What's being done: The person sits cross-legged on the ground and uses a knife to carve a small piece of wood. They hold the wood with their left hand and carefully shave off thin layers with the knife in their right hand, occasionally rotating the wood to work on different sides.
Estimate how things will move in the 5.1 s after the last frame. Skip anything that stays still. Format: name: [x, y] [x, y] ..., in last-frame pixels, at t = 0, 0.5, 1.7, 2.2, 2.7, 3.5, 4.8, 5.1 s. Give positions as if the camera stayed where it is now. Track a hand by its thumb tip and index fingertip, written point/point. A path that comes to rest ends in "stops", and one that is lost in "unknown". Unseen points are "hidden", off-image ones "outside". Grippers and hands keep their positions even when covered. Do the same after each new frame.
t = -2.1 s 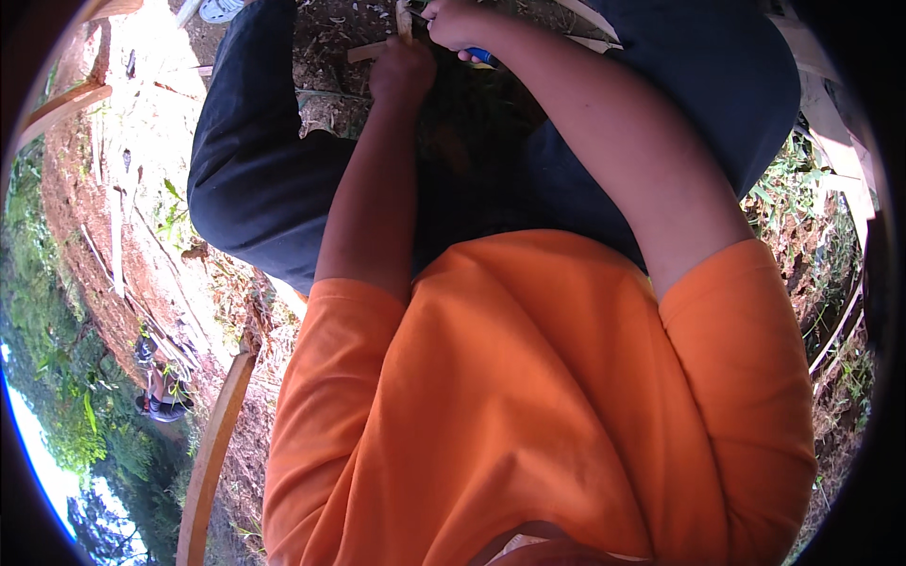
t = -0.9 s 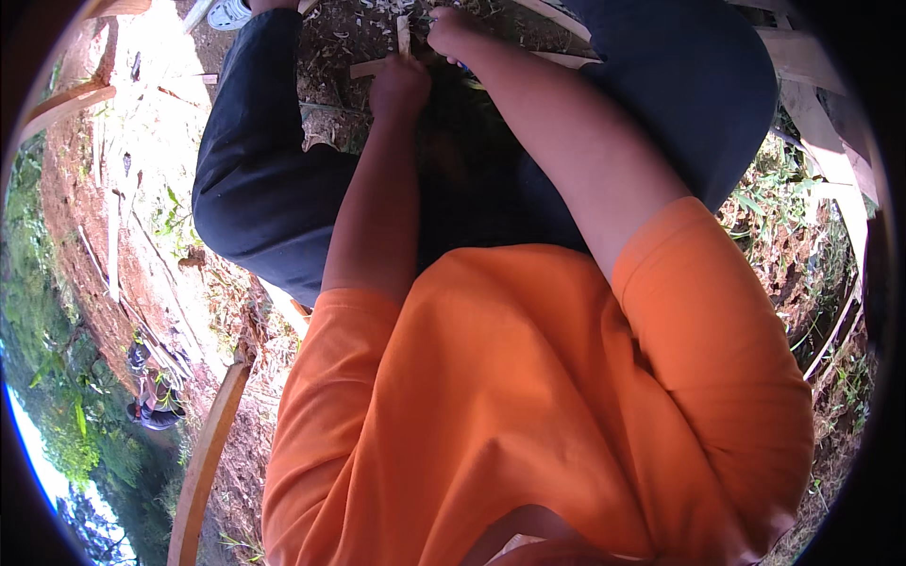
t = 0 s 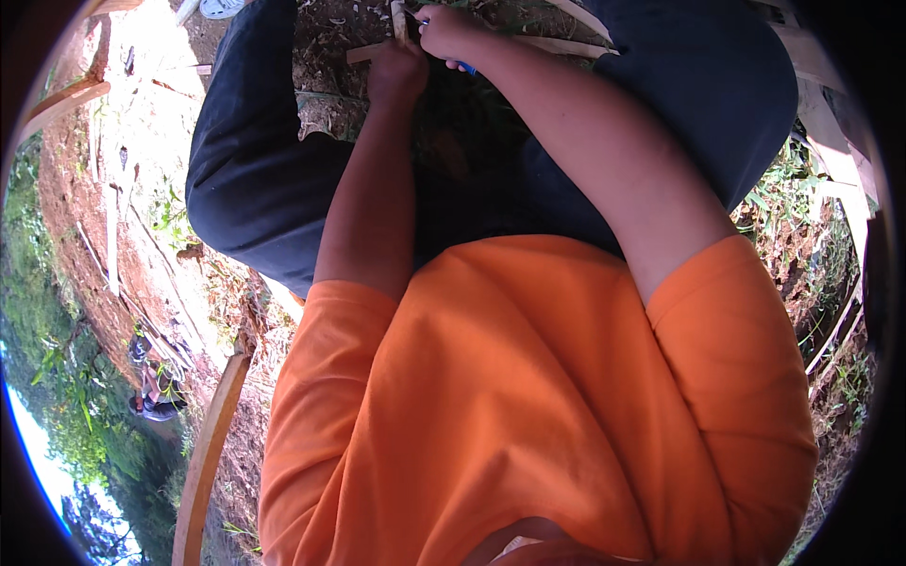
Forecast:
blue-handled knife: [439, 41] [459, 37] [471, 31] [479, 30] [462, 42] [481, 28] [473, 57] [457, 59]
right hand: [424, 24]/[420, 24] [437, 23]/[430, 23] [445, 22]/[434, 21] [443, 20]/[435, 18] [449, 32]/[431, 22] [459, 18]/[446, 10] [444, 35]/[439, 28] [436, 45]/[430, 36]

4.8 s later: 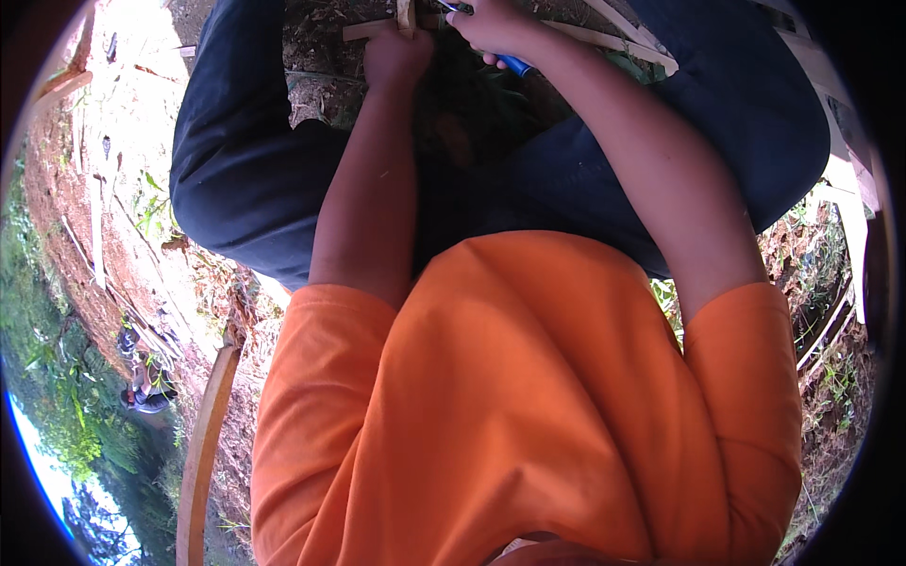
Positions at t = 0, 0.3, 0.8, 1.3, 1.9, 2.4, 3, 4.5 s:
blue-handled knife: [480, 37] [462, 38] [462, 35] [473, 19] [457, 26] [453, 21] [457, 14] [437, 13]
right hand: [450, 12]/[443, 5] [440, 23]/[433, 13] [439, 19]/[429, 12] outside [443, 17]/[433, 19] [446, 15]/[428, 9] outside [428, 14]/outside

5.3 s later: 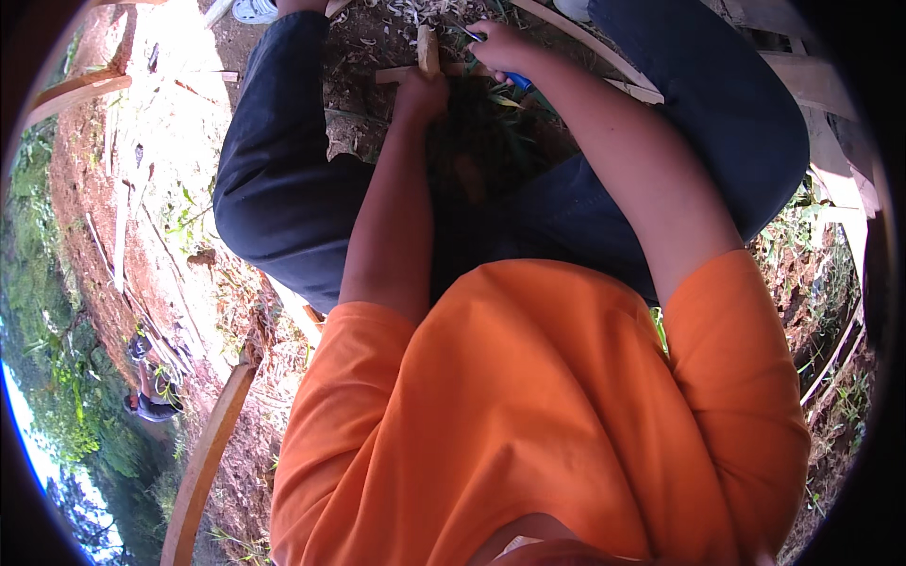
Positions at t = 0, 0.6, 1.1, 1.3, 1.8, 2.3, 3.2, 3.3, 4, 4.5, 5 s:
small pale carved wood piece: [428, 51] [430, 52] [417, 28] [421, 27] [410, 27] [399, 25] [426, 53] [420, 63] [430, 63] [432, 59] [432, 55]
blue-handled knife: [490, 54] [514, 60] [522, 40] [519, 44] [505, 60] [496, 61] [501, 58] [501, 58] [480, 93] [477, 81] [463, 66]
left hand: [444, 75]/[427, 79] [448, 71]/[432, 69] [396, 47]/[439, 36] [384, 46]/[441, 34] [373, 49]/[427, 29] [378, 48]/[425, 26] [410, 71]/[440, 68] [418, 74]/[433, 74] [442, 89]/[417, 81] [447, 90]/[423, 81] [450, 85]/[427, 73]
right hand: [472, 47]/[471, 31] [496, 56]/[490, 42] [513, 25]/[508, 29] [508, 21]/[501, 27] [488, 37]/[487, 39] [480, 42]/[480, 41] [492, 44]/[497, 36] [490, 46]/[492, 32] [469, 80]/[456, 68] [467, 76]/[451, 62] [459, 67]/[442, 46]

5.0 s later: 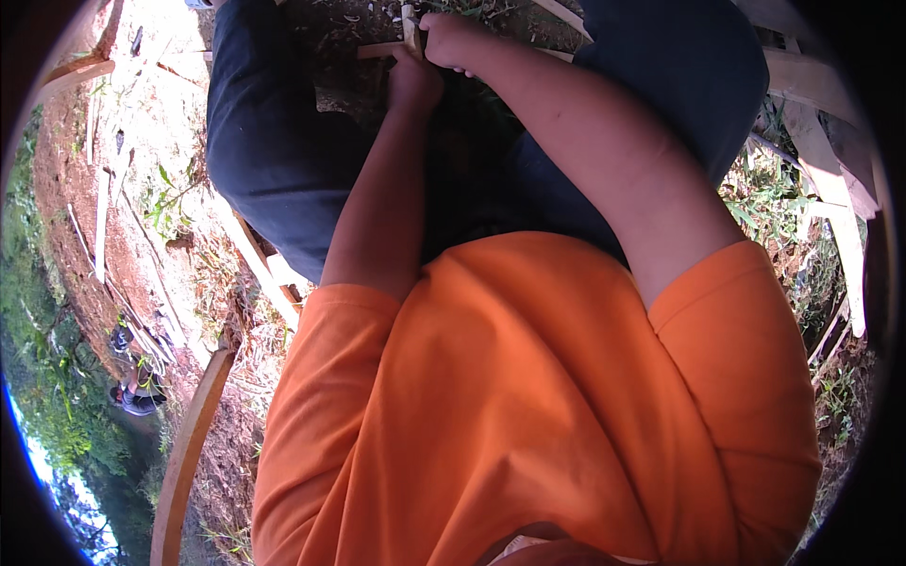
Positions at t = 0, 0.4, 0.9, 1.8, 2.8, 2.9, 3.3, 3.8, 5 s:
blue-handled knife: [442, 42] [461, 31] [468, 40] [471, 23] [457, 34] [451, 36] [477, 19] [458, 31] [473, 27]
right hand: [437, 43]/[421, 23] [445, 24]/[430, 10] [450, 31]/[433, 26] [444, 11]/[433, 9] [443, 33]/[436, 29] [429, 31]/[426, 26] [443, 7]/[433, 2] [447, 27]/[434, 24] [447, 15]/[438, 3]

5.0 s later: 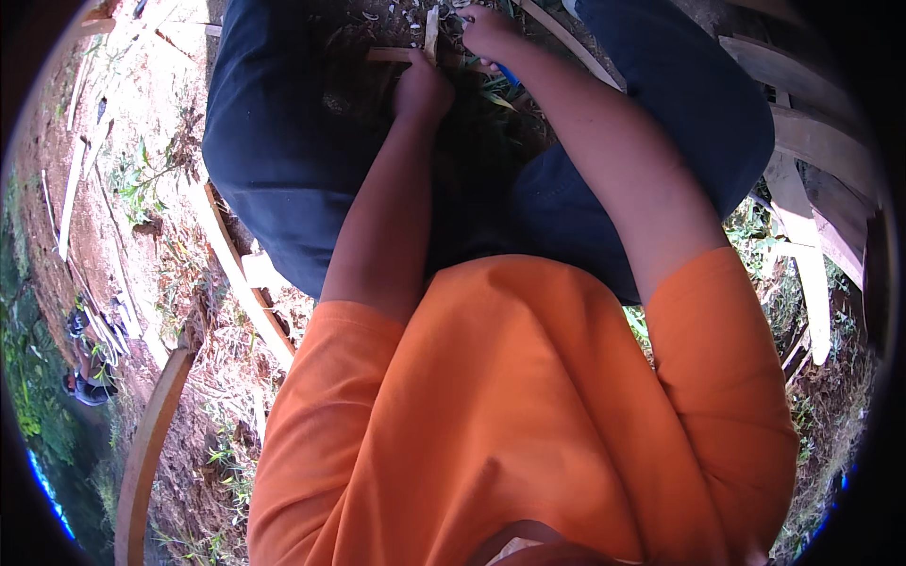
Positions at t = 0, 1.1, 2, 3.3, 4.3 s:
small pale carved wood piece: [432, 35] [383, 3] outside outside outside
blue-handled knife: [486, 47] [500, 70] outside outside outside
left hand: [441, 73]/[419, 59] [430, 21]/[422, 21] [503, 69]/[488, 15] [508, 53]/[497, 24] outside
right hand: [464, 30]/[456, 17] [474, 59]/[471, 35] outside outside outside

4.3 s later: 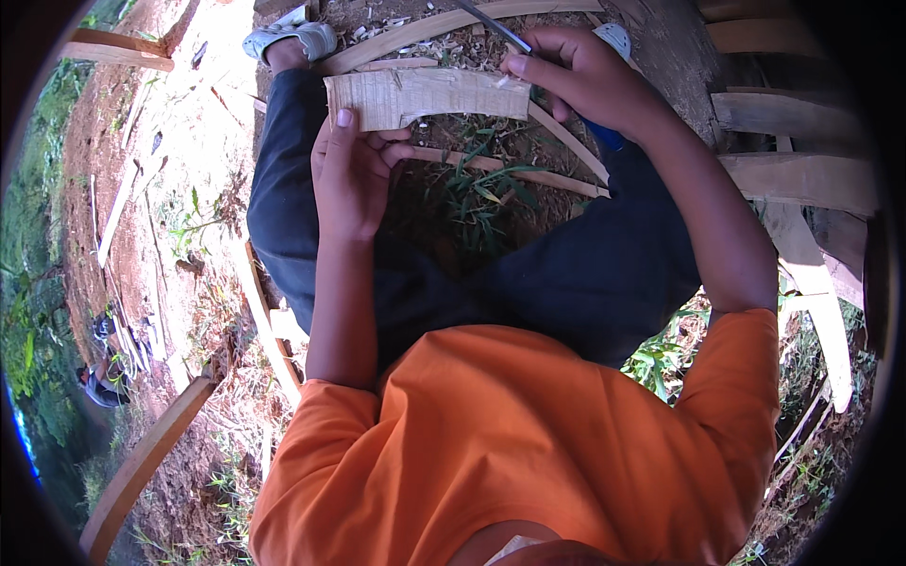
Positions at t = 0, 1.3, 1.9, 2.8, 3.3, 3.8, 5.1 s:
small pale carved wood piece: [425, 96] [433, 136] [430, 149] [437, 145] [438, 139] [439, 133] [431, 142]
blue-handled knife: [538, 62] [544, 97] [480, 156] [479, 156] [466, 163] [470, 140] [455, 140]
left hand: [336, 113]/[369, 99] [442, 159]/[443, 166] [440, 175]/[424, 188] [445, 172]/[432, 184] [449, 163]/[437, 179] [449, 159]/[444, 172] [446, 165]/[437, 177]
right hand: [509, 64]/[506, 64] [524, 89]/[501, 64] [468, 144]/[461, 141] [462, 148]/[456, 140] [450, 148]/[443, 135] [450, 135]/[447, 126] [450, 125]/[457, 124]

